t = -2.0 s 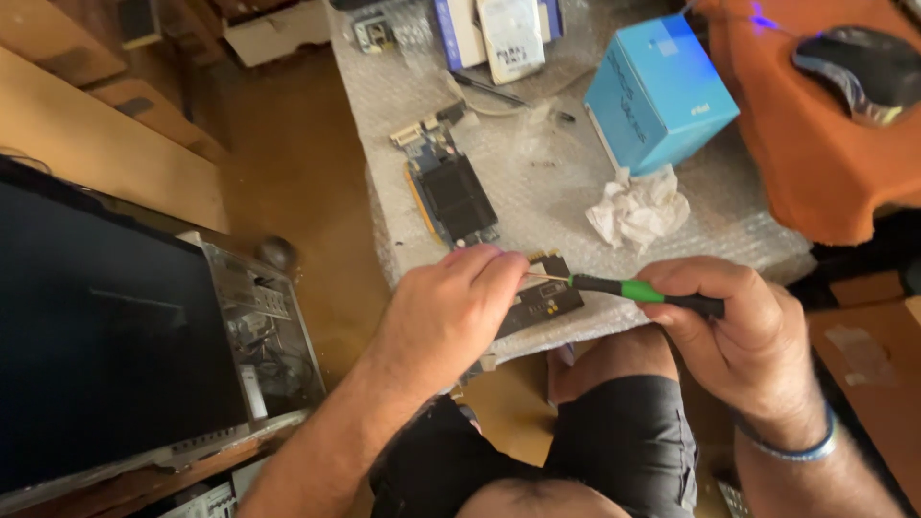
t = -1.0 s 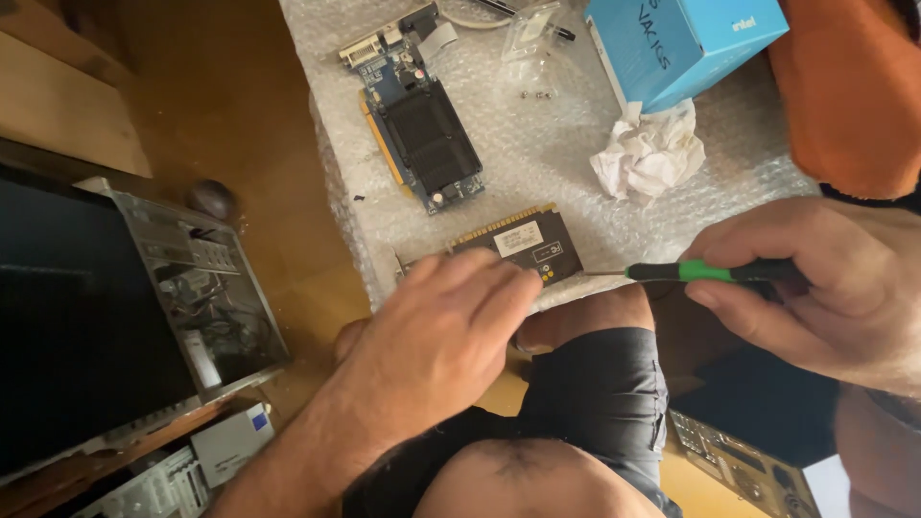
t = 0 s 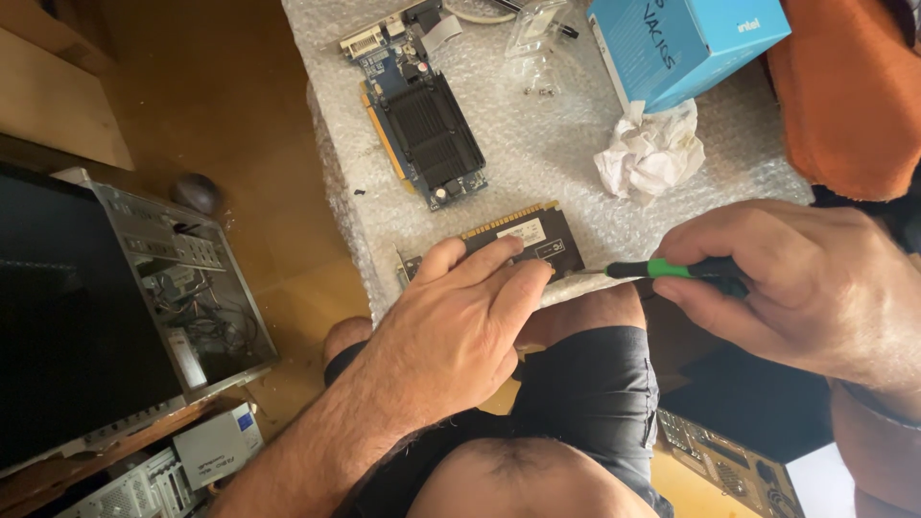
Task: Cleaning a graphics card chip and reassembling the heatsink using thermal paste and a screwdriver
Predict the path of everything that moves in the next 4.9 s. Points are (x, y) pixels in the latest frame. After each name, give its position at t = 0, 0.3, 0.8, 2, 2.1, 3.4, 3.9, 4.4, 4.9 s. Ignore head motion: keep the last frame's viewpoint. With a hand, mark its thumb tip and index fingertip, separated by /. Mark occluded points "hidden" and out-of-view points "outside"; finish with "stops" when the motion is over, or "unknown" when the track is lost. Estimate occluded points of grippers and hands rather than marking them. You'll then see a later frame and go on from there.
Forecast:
green and black screwdriver: (662, 268) (654, 268) (643, 256) (631, 261) (636, 253) (634, 87) (598, 87) (680, 172) (658, 210)
small metal screw: hidden hidden hidden hidden hidden hidden (531, 88) (520, 162) (513, 198)
left hand: (502, 320)/(533, 284) (491, 316)/(532, 281) (484, 320)/(528, 281) (484, 334)/(520, 285) (485, 334)/(521, 285) (496, 334)/(529, 289) (494, 333)/(523, 296) (492, 215)/(480, 167) (512, 208)/(505, 206)
right hand: (661, 284)/(679, 251) (653, 286)/(669, 251) (634, 281)/(677, 240) (629, 285)/(663, 246) (627, 275)/(686, 246) (639, 108)/(655, 70) (605, 105)/(614, 73) (695, 193)/(718, 156) (672, 237)/(685, 193)

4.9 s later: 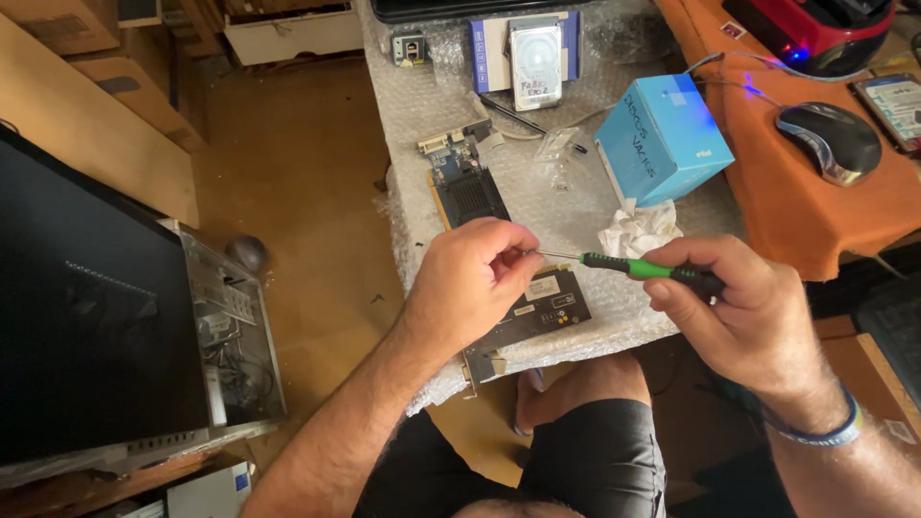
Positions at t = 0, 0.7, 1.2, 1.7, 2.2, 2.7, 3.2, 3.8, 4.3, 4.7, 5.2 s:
green and black screwdriver: (642, 269) (644, 319) (645, 322) (658, 313) (617, 280) (594, 275) (583, 268) (576, 269) (543, 272) (538, 267) (531, 261)
small metal screw: (537, 253) (516, 280) (532, 289) (540, 286) (531, 291) (516, 289) (518, 279) (512, 281) (512, 281) hidden hidden
left hand: (535, 260)/(531, 257) (517, 288)/(526, 271) (526, 298)/(537, 287) (541, 289)/(555, 279) (552, 430)/(532, 357) (549, 422)/(526, 334) stops
right hand: (652, 289)/(660, 258) (652, 339)/(663, 310) (651, 345)/(666, 313) (649, 334)/(672, 307) (614, 293)/(621, 275) (594, 279)/(597, 266) (585, 272)/(586, 258) (579, 275)/(580, 262) (553, 286)/(570, 259) (509, 279)/(571, 244) (516, 280)/(573, 245)

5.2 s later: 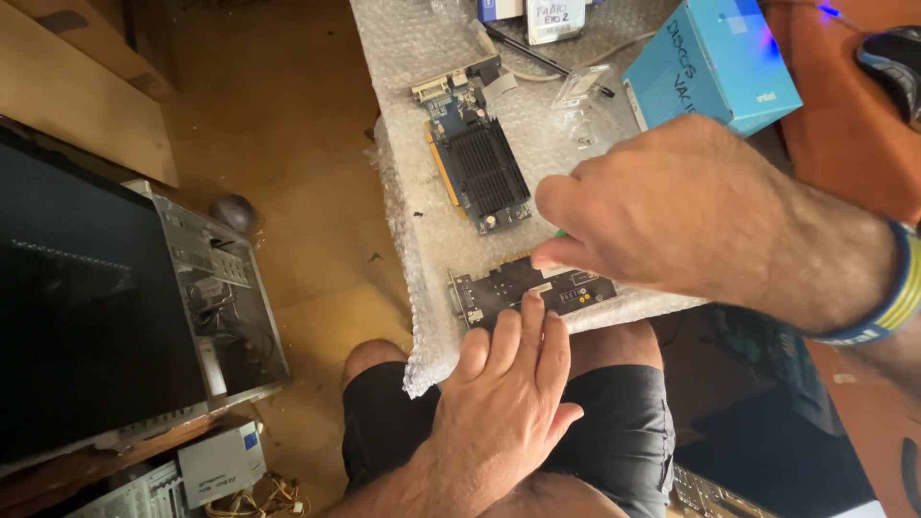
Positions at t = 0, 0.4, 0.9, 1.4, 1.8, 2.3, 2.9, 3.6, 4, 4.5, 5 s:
green and black screwdriver: (560, 236) (559, 237) (726, 137) (657, 134) (667, 133) (717, 194) (717, 229) (761, 279) (777, 286) (804, 287) (688, 239)
small metal screw: hidden hidden hidden hidden (600, 137) (589, 173) (590, 199) (594, 224) (615, 232) (627, 249) (591, 247)
left hand: (567, 405)/(553, 314) (568, 405)/(552, 314) (576, 400)/(558, 319) (580, 412)/(562, 352) (585, 407)/(562, 352) (570, 219)/(564, 188) (594, 212)/(593, 200) (588, 232)/(607, 215) (615, 242)/(631, 228) (620, 304)/(602, 185) (570, 371)/(555, 332)
right hand: (542, 259)/(612, 216) (549, 254)/(593, 214) (725, 161)/(757, 109) (660, 144)/(673, 120) (667, 146)/(681, 121) (729, 207)/(748, 179) (730, 246)/(749, 221) (772, 301)/(786, 276) (795, 310)/(802, 281) (805, 301)/(827, 278) (686, 255)/(693, 234)

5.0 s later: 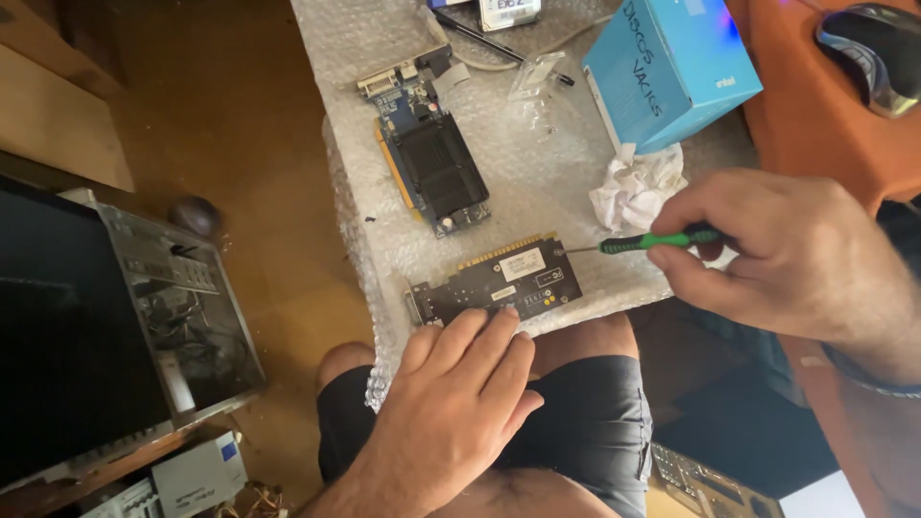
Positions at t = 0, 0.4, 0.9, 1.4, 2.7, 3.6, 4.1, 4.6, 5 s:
green and black screwdriver: (656, 240) (637, 239) (606, 232) (562, 237) (620, 113) (622, 111) (647, 132) (668, 129) (713, 130)
small metal screw: hidden hidden hidden hidden hidden (560, 127) (558, 149) (557, 132) (554, 117)
left hand: (540, 384)/(522, 346) (535, 380)/(521, 333) (542, 375)/(527, 328) (515, 376)/(522, 329) (518, 384)/(521, 335) (509, 334)/(506, 296) (542, 158)/(526, 121) (537, 137)/(543, 134) (539, 135)/(542, 120)
right hand: (655, 258)/(661, 234) (638, 251)/(643, 233) (615, 246)/(617, 222) (548, 223)/(613, 181) (625, 109)/(643, 94) (624, 110)/(641, 98) (661, 137)/(671, 115) (680, 135)/(698, 113) (740, 142)/(760, 111)

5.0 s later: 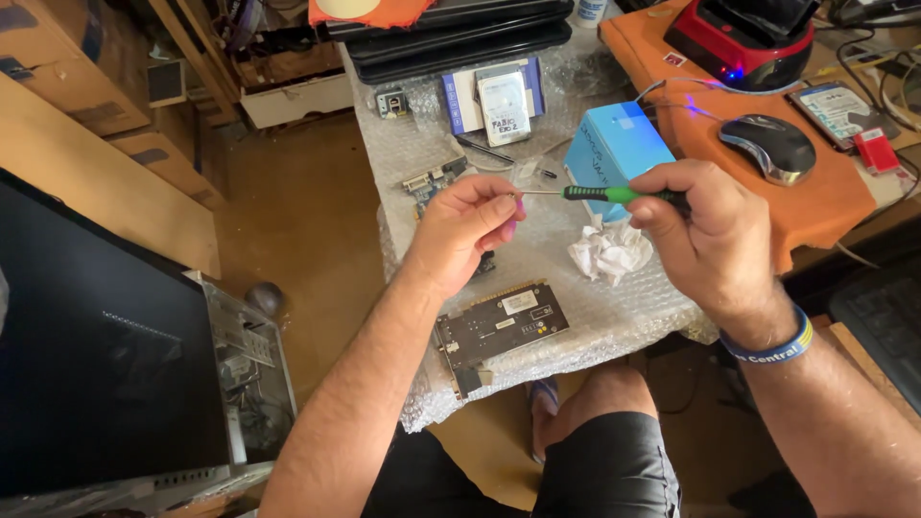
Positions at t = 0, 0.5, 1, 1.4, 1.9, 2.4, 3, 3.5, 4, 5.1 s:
green and black screwdriver: (617, 194) (618, 199) (620, 204) (645, 220) (573, 320) (561, 320) (519, 331) (526, 328) (522, 330) (537, 322)
small metal screw: (518, 193) (516, 194) (517, 193) (514, 259) (509, 338) (505, 338) (496, 345) (499, 343) (501, 345) (507, 343)
left hand: (512, 205)/(514, 196) (510, 201)/(513, 196) (511, 200)/(512, 193) (484, 233)/(477, 173) (466, 384)/(479, 335) (464, 389)/(481, 341) (467, 419)/(429, 321) (469, 412)/(436, 322) stops
right hand: (635, 200)/(645, 182) (636, 206)/(645, 189) (621, 216)/(636, 193) (636, 231)/(654, 210) (576, 330)/(572, 309) (563, 328)/(556, 311) (537, 327)/(560, 322) (524, 338)/(560, 318) (519, 339)/(559, 315) (540, 347)/(536, 292)

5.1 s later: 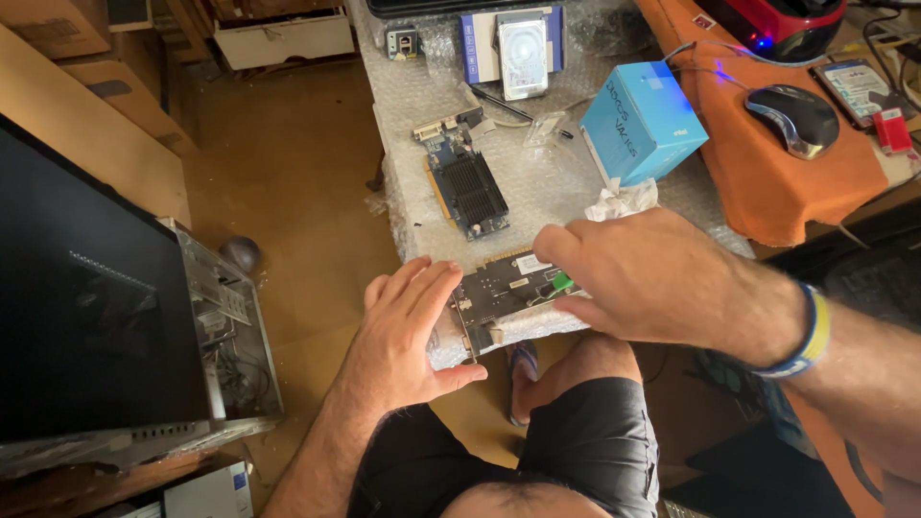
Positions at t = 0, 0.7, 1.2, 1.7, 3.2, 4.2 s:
green and black screwdriver: (561, 282) (558, 283) (558, 286) (607, 231) (590, 227) (590, 218)
right hand: (562, 307)/(563, 252) (562, 306)/(557, 252) (558, 305)/(567, 266) (607, 243)/(606, 225) (576, 237)/(598, 220) (566, 238)/(584, 203)

